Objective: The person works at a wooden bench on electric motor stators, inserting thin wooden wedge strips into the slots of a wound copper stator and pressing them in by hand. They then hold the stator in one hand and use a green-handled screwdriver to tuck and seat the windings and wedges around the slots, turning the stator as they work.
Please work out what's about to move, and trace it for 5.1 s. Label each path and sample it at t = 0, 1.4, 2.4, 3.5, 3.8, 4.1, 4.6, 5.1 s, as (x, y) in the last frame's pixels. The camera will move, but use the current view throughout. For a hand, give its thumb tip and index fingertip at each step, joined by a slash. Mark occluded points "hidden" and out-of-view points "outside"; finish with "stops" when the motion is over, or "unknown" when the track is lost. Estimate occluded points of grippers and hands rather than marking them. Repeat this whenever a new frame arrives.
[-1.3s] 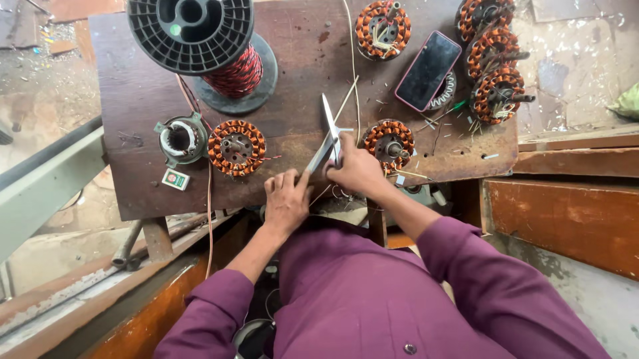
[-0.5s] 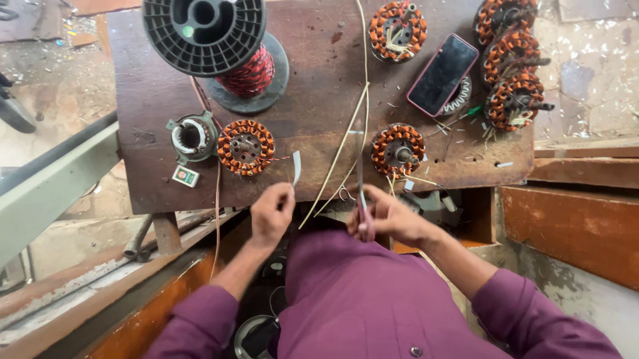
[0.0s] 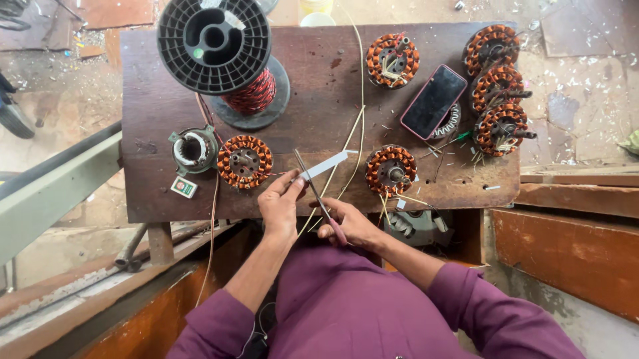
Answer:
pink-handled scissors: (321, 204) (324, 197) (288, 163) stops
white insulation paper strip: (326, 165) (310, 143) stops
left hand: (300, 180)/(298, 170) (300, 180)/(297, 166) (380, 190)/(380, 183) (381, 186)/(379, 177) (370, 186)/(370, 182) (378, 195)/(387, 178) (378, 192)/(385, 186) (365, 197)/(384, 185)
right hand: (314, 234)/(308, 203) (322, 234)/(333, 194) (392, 212)/(399, 208) (389, 190)/(396, 181) (386, 194)/(388, 182) (389, 198)/(385, 181) (391, 202)/(392, 189) (385, 185)/(388, 180)

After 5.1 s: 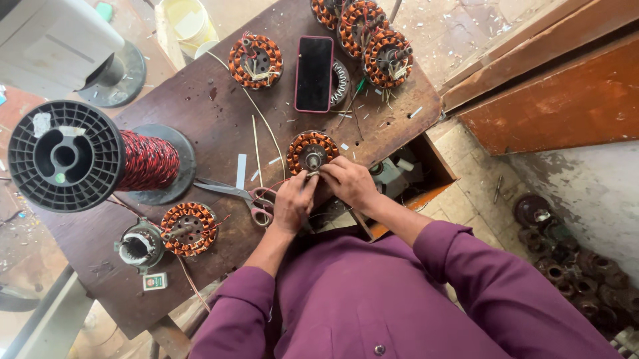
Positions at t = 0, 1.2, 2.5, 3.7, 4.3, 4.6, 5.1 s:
left hand: (311, 187)/(318, 167) (307, 181)/(309, 168) (307, 180)/(310, 168) (310, 190)/(308, 178) (312, 182)/(318, 168) stops
right hand: (314, 170)/(314, 163) (320, 166)/(310, 161) (320, 185)/(309, 174) (315, 173)/(311, 162) (322, 175)/(314, 162) (324, 181)/(324, 171) (326, 224)/(328, 218)

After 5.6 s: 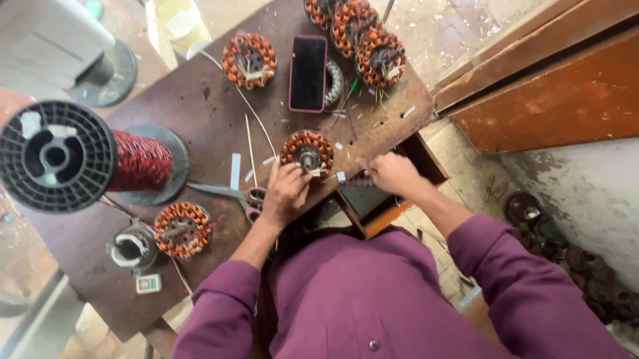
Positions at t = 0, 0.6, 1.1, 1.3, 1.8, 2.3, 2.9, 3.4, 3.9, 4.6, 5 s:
white binding string: (363, 166) (380, 140) (403, 135) (404, 135) (407, 135) (410, 135) (433, 91) (458, 98) (472, 82) (374, 110) (371, 110)
left hand: (310, 180)/(313, 170) (311, 181)/(314, 169) (313, 178)/(315, 167) (311, 178)/(314, 166) (320, 166)/(324, 156) (324, 165)/(327, 154) stops
right hand: (364, 171)/(373, 172) (377, 140)/(386, 130) (397, 116)/(402, 110) (416, 139)/(416, 138) (395, 125)/(395, 131) (422, 121)/(417, 129) (512, 54)/(452, 81) (588, 55)/(516, 61) (465, 83)/(456, 39) (374, 97)/(374, 91) (364, 102)/(365, 95)

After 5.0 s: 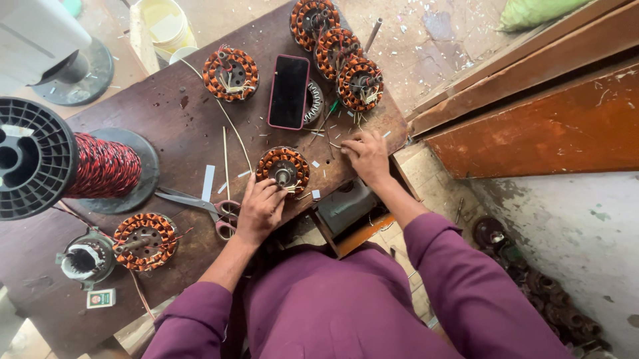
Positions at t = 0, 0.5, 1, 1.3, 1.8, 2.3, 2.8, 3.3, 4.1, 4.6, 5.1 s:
white binding string: (337, 147) (298, 203) (290, 201) (289, 198) (281, 199) (273, 193) (283, 198) (279, 205) (279, 204) (277, 200) (276, 199)
left hand: (286, 196)/(289, 186) (287, 196)/(288, 187) (286, 195)/(288, 186) (285, 195)/(287, 186) (277, 196)/(277, 187) (270, 200)/(272, 191) (272, 199)/(273, 188) (270, 204)/(273, 194) stops
right hand: (330, 137)/(332, 130) (297, 206)/(300, 199) (285, 197)/(291, 194) (284, 193)/(291, 192) (276, 193)/(282, 190) (274, 194)/(271, 179) (282, 194)/(285, 188) (277, 205)/(282, 200) (275, 197)/(283, 194) (275, 194)/(280, 190) (274, 199)/(278, 188)

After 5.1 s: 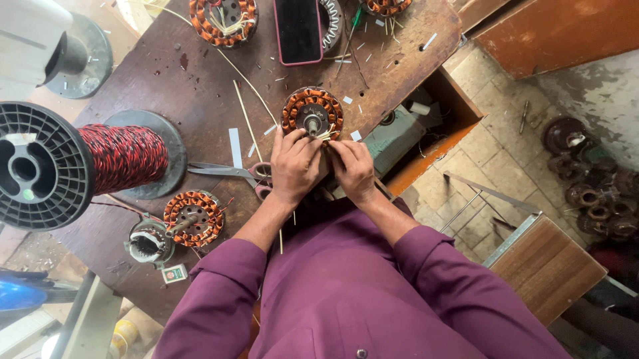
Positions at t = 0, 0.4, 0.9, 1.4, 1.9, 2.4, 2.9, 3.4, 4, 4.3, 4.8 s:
right hand: (325, 142)/(327, 129) (321, 139)/(326, 129) (324, 139)/(325, 130) (319, 134)/(325, 132) (319, 144)/(324, 126) (320, 136)/(326, 125) (316, 139)/(324, 124) (320, 132)/(327, 122) (318, 130)/(323, 121) stops

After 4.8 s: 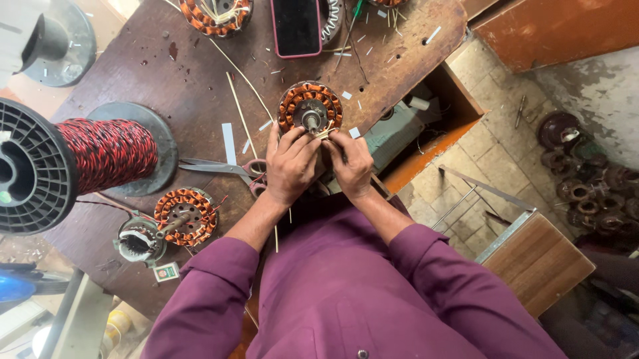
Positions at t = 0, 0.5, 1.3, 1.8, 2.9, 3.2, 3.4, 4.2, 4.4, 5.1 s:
white binding string: (324, 138) (326, 135) (337, 141) (341, 134) (340, 135) (335, 132) (343, 124) (341, 132) (343, 131) (353, 138)
left hand: (320, 146)/(322, 133) (321, 145)/(323, 131) (329, 134)/(331, 124) (327, 150)/(342, 127) (341, 136)/(335, 127) (334, 131)/(326, 117) (342, 125)/(341, 115) (332, 147)/(328, 152) (345, 156)/(342, 149) (352, 145)/(347, 134)
right hand: (318, 129)/(324, 120) (327, 130)/(316, 112) (333, 131)/(333, 117) (330, 129)/(341, 105) (341, 137)/(324, 120) (342, 132)/(332, 124) (337, 132)/(332, 122) (350, 110)/(352, 96) (337, 135)/(339, 113) (350, 140)/(350, 137)

